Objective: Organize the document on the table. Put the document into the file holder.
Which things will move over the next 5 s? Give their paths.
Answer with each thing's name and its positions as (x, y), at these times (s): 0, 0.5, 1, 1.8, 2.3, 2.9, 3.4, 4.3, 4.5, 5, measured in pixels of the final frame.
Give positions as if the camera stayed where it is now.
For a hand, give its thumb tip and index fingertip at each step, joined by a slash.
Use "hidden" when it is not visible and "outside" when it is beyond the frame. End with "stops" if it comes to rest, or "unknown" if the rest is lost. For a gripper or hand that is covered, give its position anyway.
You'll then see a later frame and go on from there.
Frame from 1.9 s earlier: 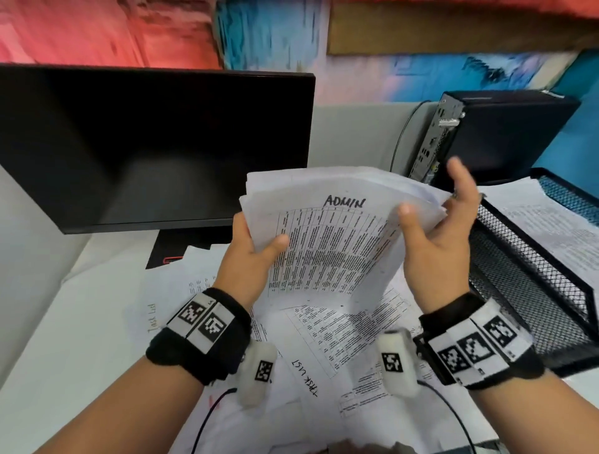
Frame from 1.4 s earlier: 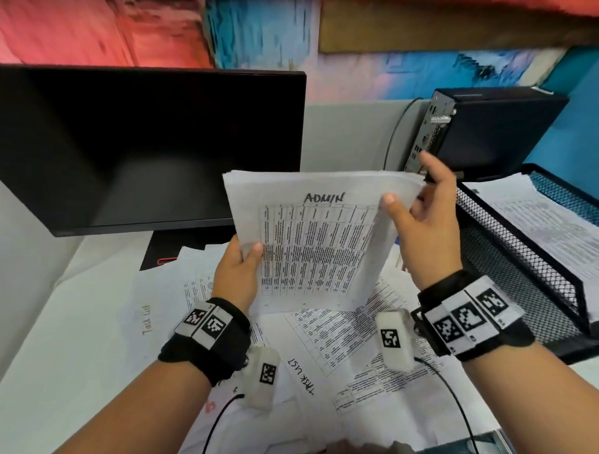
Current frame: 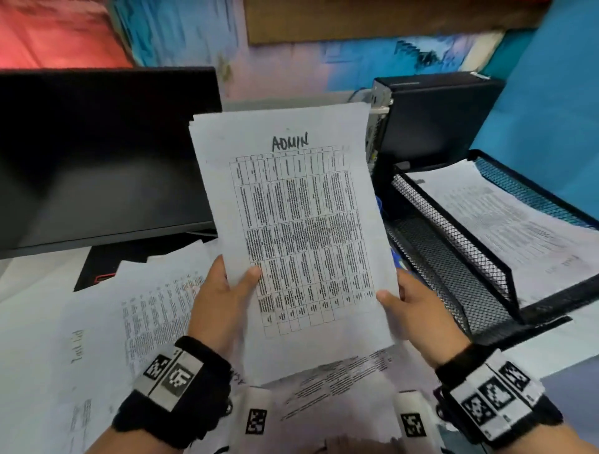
paper stack headed ADMIN: (298, 239) hidden hidden hidden (475, 205) stops
printed sheet marked TASK LIST: (286, 327) (286, 327) (286, 327) (286, 327) (286, 327) (283, 314) (281, 324) (251, 359) (242, 354) (259, 347)

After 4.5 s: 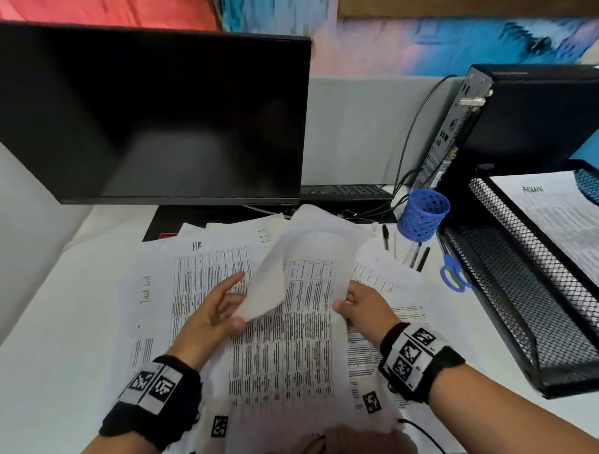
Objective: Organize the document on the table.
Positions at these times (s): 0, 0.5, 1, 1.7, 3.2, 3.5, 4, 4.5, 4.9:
printed sheet marked TASK LIST: (285, 332) (297, 327) (276, 317) (244, 321) (246, 324) (242, 302) hidden hidden hidden
paper stack headed IT LOGS: (367, 360) (367, 360) (367, 360) (351, 322) (416, 262) (400, 235) (316, 275) (314, 303) (348, 304)
left hand: (260, 324)/(246, 277) (258, 307)/(249, 290) (240, 307)/(233, 301) (203, 327)/(199, 333) (203, 331)/(192, 320) (203, 317)/(196, 311) (243, 284)/(252, 297) (273, 288)/(272, 282) (201, 325)/(176, 311)
right hand: (335, 301)/(326, 293) (360, 314)/(359, 291) (368, 327)/(363, 302) (339, 291)/(309, 264) (416, 221)/(425, 215) (436, 197)/(436, 193) (362, 246)/(367, 230) (357, 287)/(353, 267) (383, 295)/(385, 287)

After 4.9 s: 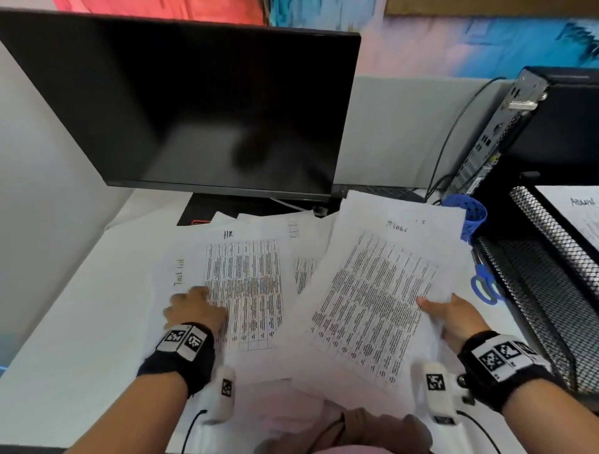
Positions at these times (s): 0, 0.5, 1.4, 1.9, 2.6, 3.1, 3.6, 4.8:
paper stack headed IT LOGS: (373, 304) (368, 316) (370, 307) (360, 308) (330, 274) (347, 236) (342, 226) (362, 225)
left hand: (227, 311)/(205, 295) (222, 300)/(215, 302) (238, 298)/(213, 288) (231, 300)/(236, 293) (286, 264)/(281, 254) (316, 250)/(300, 219) (285, 226)/(284, 214) (304, 242)/(301, 232)
right hand: (410, 298)/(412, 291) (408, 313)/(408, 303) (415, 295)/(414, 288) (406, 298)/(403, 282) (386, 255)/(383, 229) (412, 197)/(433, 166) (418, 152)/(416, 131) (414, 221)/(421, 193)

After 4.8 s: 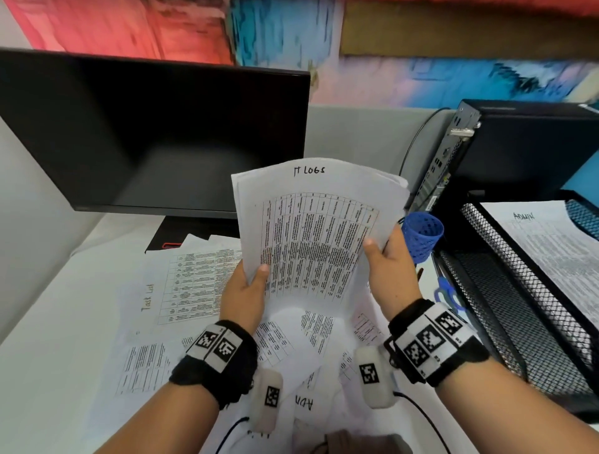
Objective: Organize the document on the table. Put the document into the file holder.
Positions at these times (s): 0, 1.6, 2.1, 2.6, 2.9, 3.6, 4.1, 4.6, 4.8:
paper stack headed IT LOGS: (316, 243) hidden hidden hidden hidden (509, 306) stops
paper stack headed Task List: (197, 286) (197, 286) (197, 286) (197, 286) (197, 286) (197, 286) (197, 286) (252, 289) (260, 294)

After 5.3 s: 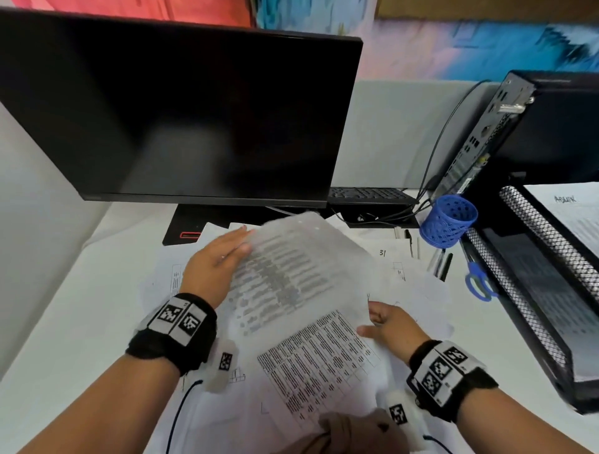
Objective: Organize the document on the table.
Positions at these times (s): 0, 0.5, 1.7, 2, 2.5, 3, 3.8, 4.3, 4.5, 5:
paper stack headed Task List: (285, 286) (268, 299) (284, 327) (295, 310) (347, 322) (370, 324) (375, 329) (331, 320) (304, 319) (327, 309)
left hand: (247, 240)/(255, 230) (203, 254)/(210, 256) (242, 314)/(237, 303) (246, 287)/(244, 269) (200, 304)/(182, 289) (141, 322)/(139, 322) (252, 314)/(248, 306) (251, 314)/(247, 311) (253, 309)/(258, 311) (224, 300)/(220, 290)
right hand: (358, 330)/(354, 313) (374, 292)/(402, 305) (372, 309)/(375, 305) (358, 301)/(347, 296) (391, 328)/(396, 328) (415, 333)/(420, 341) (413, 338)/(417, 340) (360, 326)/(372, 325) (341, 328)/(345, 325) (372, 294)/(375, 298)

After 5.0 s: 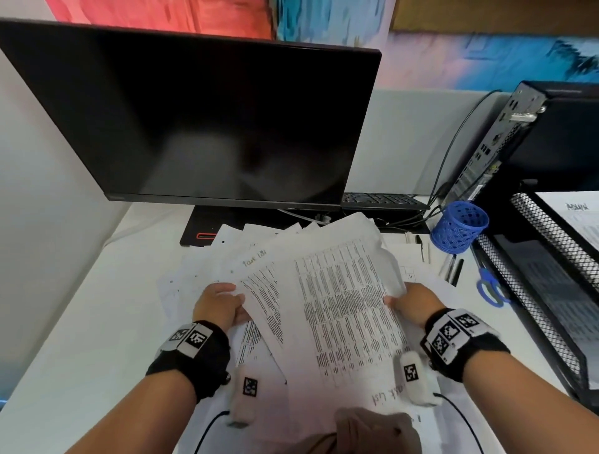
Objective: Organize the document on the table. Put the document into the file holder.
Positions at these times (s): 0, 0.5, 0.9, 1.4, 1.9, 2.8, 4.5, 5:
paper stack headed Task List: (339, 311) (327, 307) (323, 257) (347, 258) (349, 254) (357, 246) hidden hidden
left hand: (240, 299)/(236, 289) (306, 314)/(292, 307) (290, 248)/(285, 230) (314, 251)/(301, 224) (313, 252)/(304, 231) (295, 243)/(298, 225) unknown
right hand: (385, 297)/(387, 300) (371, 281)/(386, 265) (389, 246)/(382, 236) (428, 213)/(420, 196) (440, 179)/(472, 138) (433, 234)/(439, 210) unknown

